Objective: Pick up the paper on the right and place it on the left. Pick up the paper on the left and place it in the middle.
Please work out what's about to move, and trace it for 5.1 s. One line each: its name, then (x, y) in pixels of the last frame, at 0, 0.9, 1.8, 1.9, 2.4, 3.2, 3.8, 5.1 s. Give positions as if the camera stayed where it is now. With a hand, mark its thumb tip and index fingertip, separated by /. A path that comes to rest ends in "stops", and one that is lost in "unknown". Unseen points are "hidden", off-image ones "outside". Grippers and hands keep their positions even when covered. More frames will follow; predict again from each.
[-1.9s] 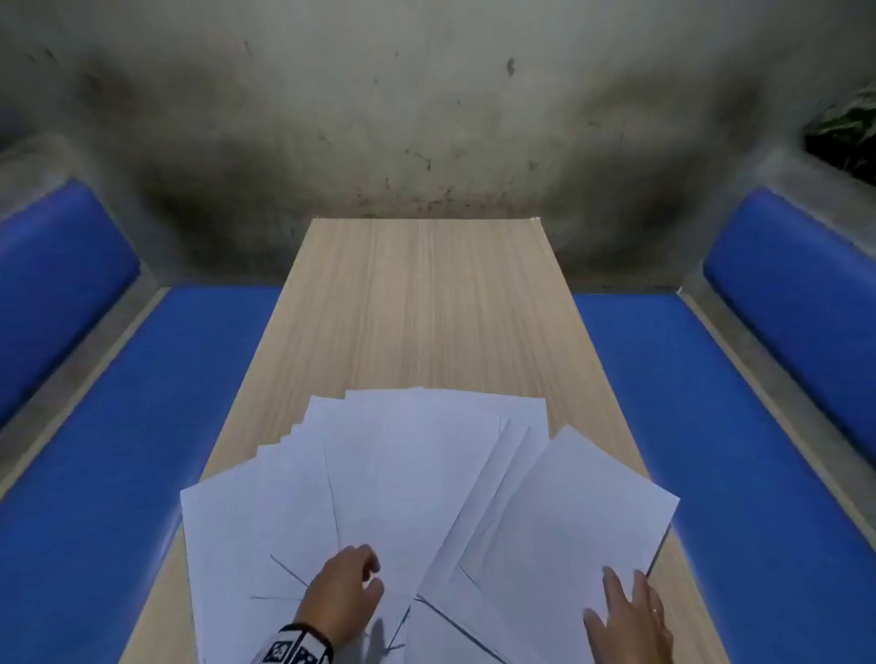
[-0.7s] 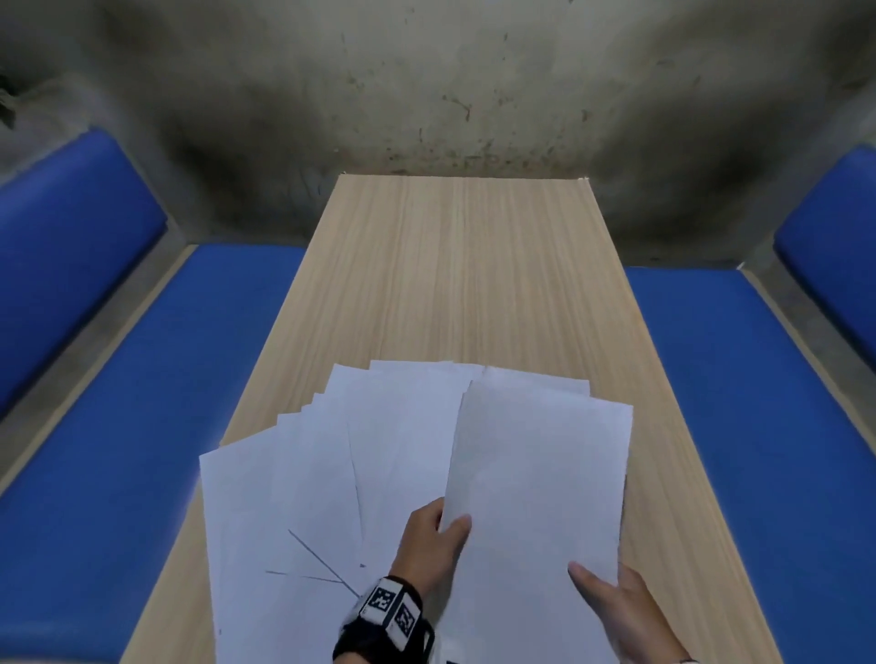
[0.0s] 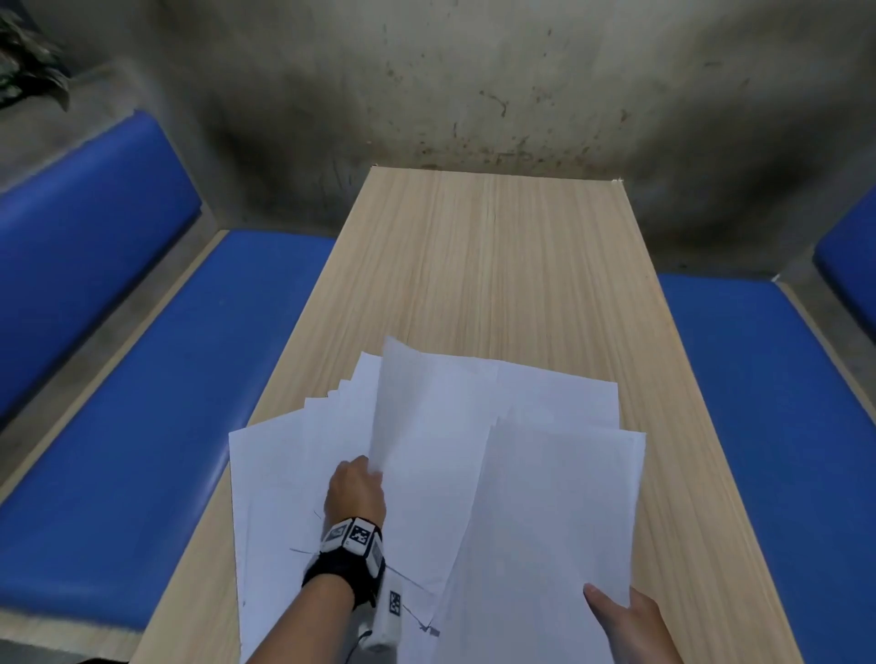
white paper sheet: (431, 452) (396, 383) (502, 536) hidden hidden hidden hidden hidden
bunch of white paper sheets: hidden hidden (366, 468) (366, 468) (363, 500) (352, 504) (360, 491) (303, 462)
left hand: (372, 475)/(373, 485) (337, 416)/(340, 417) (433, 530)/(429, 534) (372, 508)/(350, 502) (298, 550)/(301, 566) (292, 529)/(292, 536) (302, 503)/(300, 512) (217, 483)/(219, 486)
right hand: (586, 587)/(584, 574) (577, 590)/(572, 585) (583, 601)/(578, 587) (581, 601)/(576, 587) (584, 599)/(584, 593) (584, 600)/(585, 587) (583, 595)/(584, 586) (586, 598)/(580, 601)

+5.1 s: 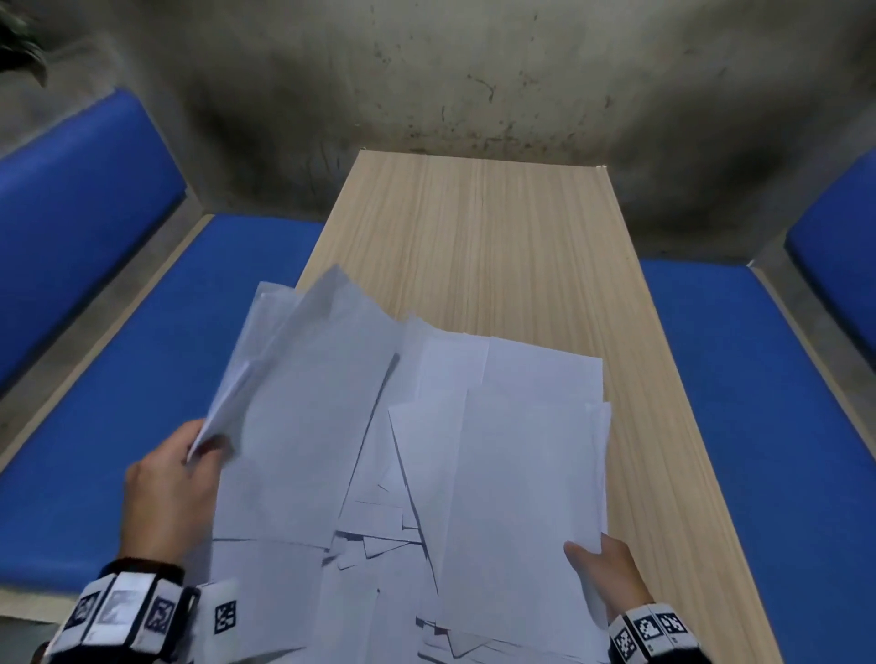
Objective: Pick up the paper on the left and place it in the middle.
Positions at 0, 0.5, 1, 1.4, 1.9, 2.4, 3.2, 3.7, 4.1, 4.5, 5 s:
stack of white paper sheets: (523, 513) (523, 514) (555, 516) (533, 508) (554, 509) (550, 511) (543, 500) (543, 490) (521, 504) (511, 516) (514, 517)
bunch of white paper sheets: (301, 424) (338, 291) (488, 504) (520, 508) hidden hidden hidden hidden hidden hidden hidden
bunch of white paper sheets: hidden hidden (451, 396) (451, 396) (451, 396) (442, 415) (426, 357) (425, 324) (503, 499) hidden hidden
bunch of white paper sheets: hidden hidden hidden hidden hidden hidden hidden hidden (382, 419) (382, 419) (383, 437)
left hand: (219, 444)/(221, 446) (231, 332)/(224, 329) (419, 495)/(426, 480) (450, 494)/(462, 486) (426, 457)/(401, 440) (365, 452)/(364, 459) (347, 380)/(341, 367) (349, 365)/(350, 342) (418, 523)/(411, 485) (390, 478)/(365, 464) (356, 454)/(330, 447)
right hand: (567, 550)/(561, 552) (568, 551)/(561, 549) (572, 560)/(563, 554) (566, 554)/(562, 533) (594, 550)/(592, 533) (594, 551)/(592, 532) (582, 542)/(579, 530) (557, 539)/(553, 522) (557, 522)/(552, 527) (549, 559)/(547, 546) (550, 559)/(547, 547)

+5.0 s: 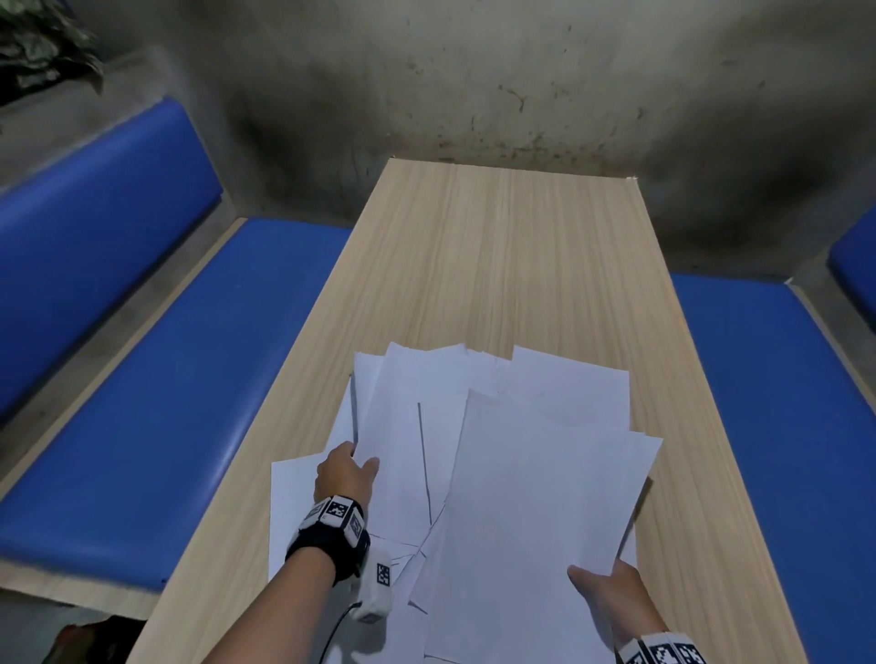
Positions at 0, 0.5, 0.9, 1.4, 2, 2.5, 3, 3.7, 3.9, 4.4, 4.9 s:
bunch of white paper sheets: (404, 441) (385, 434) (377, 417) (398, 325) (509, 521) hidden hidden hidden hidden hidden hidden
bunch of white paper sheets: hidden hidden hidden hidden (408, 433) (389, 457) (345, 496) (381, 446) (382, 446) (326, 415) (348, 260)
left hand: (376, 456)/(350, 448) (317, 458)/(324, 459) (337, 434)/(330, 439) (344, 380)/(340, 369) (433, 498)/(430, 507) (354, 493)/(352, 509) (301, 522)/(278, 531) (347, 461)/(351, 464) (343, 456)/(347, 461) (285, 438)/(289, 442) (291, 338)/(287, 330)

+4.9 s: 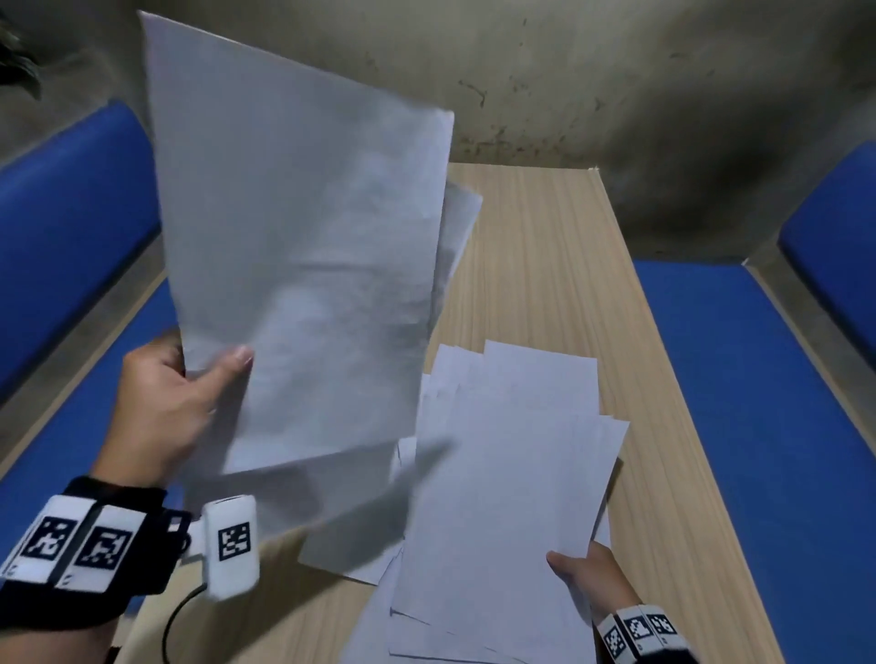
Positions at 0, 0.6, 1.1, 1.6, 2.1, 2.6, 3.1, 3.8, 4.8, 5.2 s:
stack of white paper sheets: (506, 518) (517, 512) (536, 509) (542, 516) (543, 516) (542, 514) (542, 513) (545, 512) (533, 500) (577, 501)
bunch of white paper sheets: (304, 267) (493, 498) hidden hidden hidden hidden hidden hidden hidden hidden
bunch of white paper sheets: hidden hidden (441, 424) (433, 443) (390, 436) (394, 437) (392, 433) (392, 450) (366, 326) (490, 470)
left hand: (250, 349)/(246, 342) (422, 519)/(426, 481) (401, 485)/(381, 475) (406, 490)/(394, 504) (326, 473)/(333, 471) (353, 467)/(343, 474) (358, 446)/(338, 466) (365, 464)/(356, 478) (297, 369)/(294, 340) (430, 486)/(430, 441)
right hand: (552, 566)/(544, 549) (557, 529)/(554, 540) (592, 553)/(589, 536) (593, 562)/(594, 547) (591, 560)/(593, 545) (592, 560)/(596, 543) (590, 560)/(594, 543) (591, 558)/(596, 542) (583, 536)/(578, 516) (579, 543)/(576, 527)

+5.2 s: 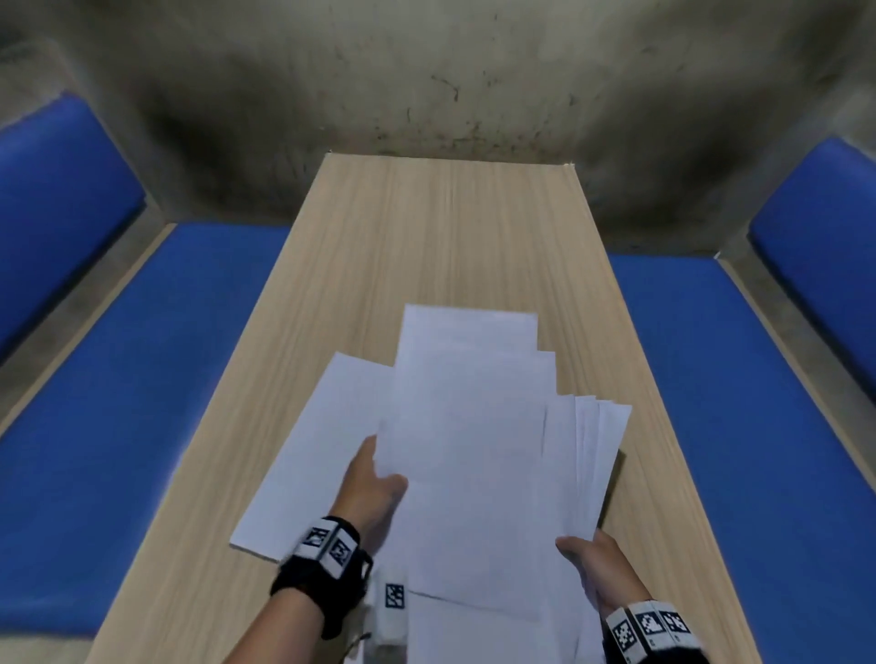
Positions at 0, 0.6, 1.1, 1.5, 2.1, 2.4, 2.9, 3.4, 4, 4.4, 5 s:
stack of white paper sheets: (554, 500) (519, 503) (526, 503) (522, 506) (516, 509) (516, 507) (514, 508) (513, 506) (505, 505) (494, 509) (451, 505)
bunch of white paper sheets: (322, 459) (322, 459) (379, 448) (354, 458) (341, 466) (341, 466) (341, 467) (349, 473) (346, 479) (353, 487) (347, 471)
left hand: (403, 491)/(404, 444) (399, 471)/(381, 461) (364, 475)/(360, 492) (314, 474)/(262, 482) (355, 476)/(330, 478) (359, 483)/(350, 481) (349, 484)/(293, 459) (313, 481)/(305, 484) (312, 491)/(276, 469) (319, 515)/(323, 504) (374, 495)/(366, 489)
right hand: (556, 542)/(554, 526) (569, 553)/(561, 534) (573, 551)/(569, 533) (571, 550)/(569, 530) (561, 556)/(558, 536) (560, 553)/(559, 532) (558, 546)/(555, 527) (558, 541)/(553, 522) (551, 542)/(545, 519) (541, 544)/(536, 524) (506, 550)/(497, 528)

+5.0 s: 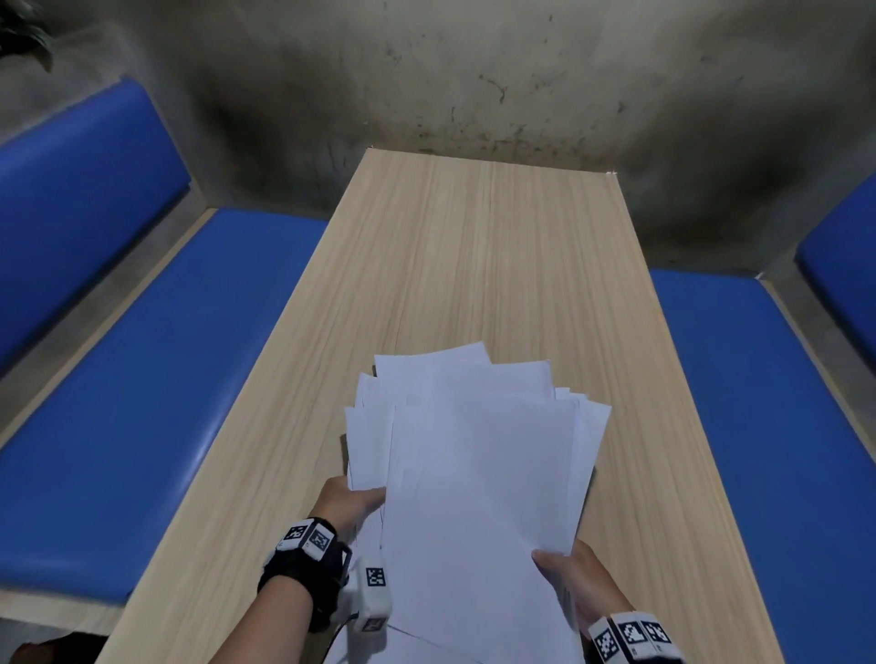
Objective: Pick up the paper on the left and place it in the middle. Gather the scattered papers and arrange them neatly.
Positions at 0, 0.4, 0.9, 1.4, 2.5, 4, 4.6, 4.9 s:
stack of white paper sheets: (479, 509) (496, 500) (470, 500) (489, 463) (511, 370) (508, 400) (501, 412) (501, 421)
left hand: (402, 492)/(394, 485) (356, 503)/(360, 491) (404, 513)/(399, 505) (399, 507)/(400, 508) (439, 410)/(426, 425) (427, 445)/(422, 461) (434, 441)/(426, 424) (427, 456)/(426, 422)
right hand: (533, 561)/(524, 537) (559, 547)/(551, 524) (529, 544)/(518, 520) (551, 506)/(539, 481) (551, 436)/(539, 441) (552, 488)/(568, 458) (560, 503)/(570, 505) (557, 513)/(569, 537)

